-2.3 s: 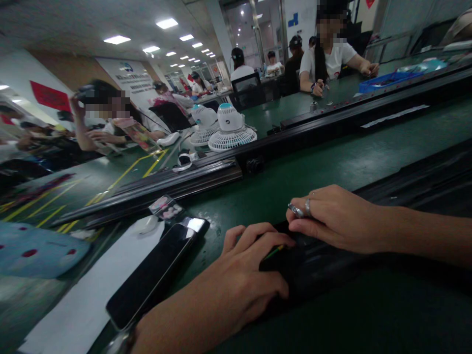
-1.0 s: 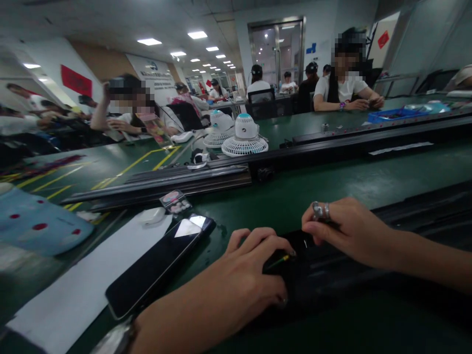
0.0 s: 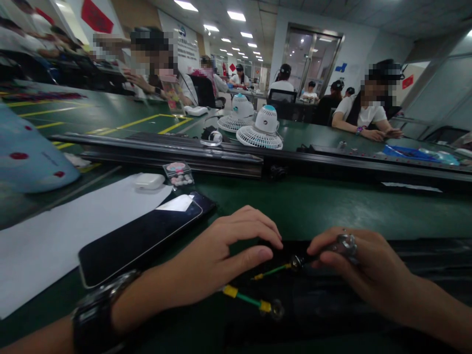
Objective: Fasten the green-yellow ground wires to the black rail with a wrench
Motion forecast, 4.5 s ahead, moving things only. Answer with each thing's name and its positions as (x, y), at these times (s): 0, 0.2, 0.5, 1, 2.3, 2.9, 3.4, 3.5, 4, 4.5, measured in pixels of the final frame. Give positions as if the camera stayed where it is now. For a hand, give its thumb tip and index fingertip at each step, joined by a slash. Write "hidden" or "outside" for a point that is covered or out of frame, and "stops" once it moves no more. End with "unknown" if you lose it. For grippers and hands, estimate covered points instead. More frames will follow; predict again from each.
silver combination wrench: (327, 252) (330, 256) (336, 247) (328, 257) (336, 273) (331, 260) (339, 247) (331, 246) (333, 242) (328, 255)
left hand: (273, 255)/(285, 256) (273, 253)/(286, 256) (273, 255)/(286, 257) (275, 253)/(287, 261) (272, 243)/(288, 250) (274, 245)/(288, 250) stops
right hand: (319, 255)/(311, 260) (321, 268)/(312, 269) (329, 251)/(322, 255) (319, 260)/(313, 262) (326, 286)/(320, 284) (322, 266)/(319, 266) (333, 250)/(330, 255) (327, 247)/(325, 254) (323, 243)/(319, 251) (321, 258)/(314, 261)

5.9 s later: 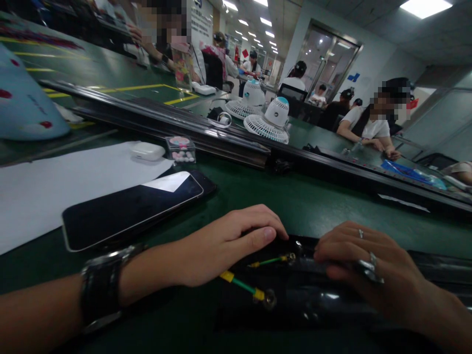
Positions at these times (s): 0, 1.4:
left hand: (279, 236)/(290, 245) (273, 256)/(283, 265)

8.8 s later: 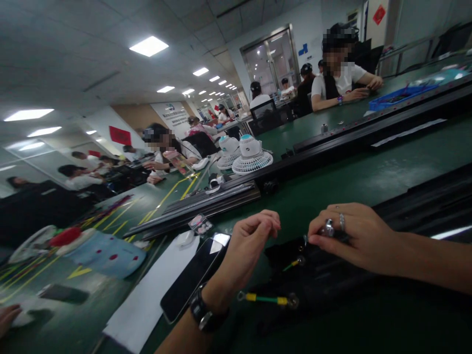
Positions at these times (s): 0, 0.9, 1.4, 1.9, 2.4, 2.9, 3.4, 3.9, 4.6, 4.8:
silver combination wrench: (318, 233) (320, 236) (326, 237) (326, 241) (325, 248) (305, 297) (299, 303) (303, 308) (309, 302) (307, 311)
green-yellow ground wire with ring terminals: (266, 299) (266, 299) (266, 299) (266, 299) (266, 299) (266, 299) (266, 299) (266, 299) (254, 331) (244, 344)
left hand: (275, 220)/(281, 233) (280, 227)/(282, 236) (296, 252)/(310, 251) (301, 255)/(307, 255) (303, 263)/(310, 263) (306, 264)/(313, 266) (307, 264)/(314, 266) (308, 264)/(314, 265) (304, 263)/(315, 269) (303, 261)/(317, 265)
right hand: (313, 237)/(312, 242) (315, 241)/(313, 244) (319, 241)/(319, 244) (321, 246)/(319, 250) (318, 253)/(318, 263) (298, 307)/(299, 307) (296, 313)/(300, 315) (302, 306)/(300, 322) (309, 307)/(304, 314) (306, 314)/(302, 323)

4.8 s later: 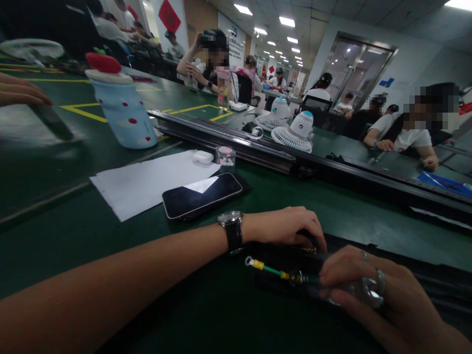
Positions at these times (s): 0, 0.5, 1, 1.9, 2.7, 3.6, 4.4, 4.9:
left hand: (312, 246)/(328, 258) (314, 246)/(321, 257) (316, 251)/(324, 259) (315, 249)/(340, 231) (315, 253)/(335, 238) stops
right hand: (332, 288)/(328, 292) (338, 304)/(326, 303) (342, 282)/(333, 286) (331, 290)/(332, 295) (339, 289)/(334, 294) (332, 287)/(329, 290) (337, 285)/(333, 285) (335, 302)/(326, 299)

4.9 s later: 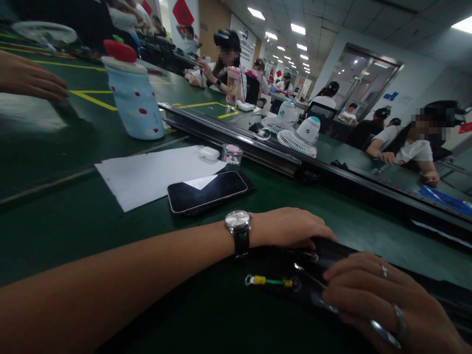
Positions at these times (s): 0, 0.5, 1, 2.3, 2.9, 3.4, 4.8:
silver combination wrench: (341, 300) (347, 297) (348, 304) (349, 290) (343, 304) (368, 272) (349, 287)
left hand: (315, 250)/(338, 247) (319, 259)/(339, 247) (314, 251)/(338, 246) (314, 258)/(318, 258) (319, 261)/(319, 261) (308, 259)/(316, 256) (313, 256)/(318, 259)
right hand: (344, 310)/(332, 305) (343, 303)/(338, 297) (346, 316)/(340, 315) (351, 301)/(344, 296) (341, 321)/(335, 318) (371, 274)/(363, 282) (340, 292)/(341, 295)

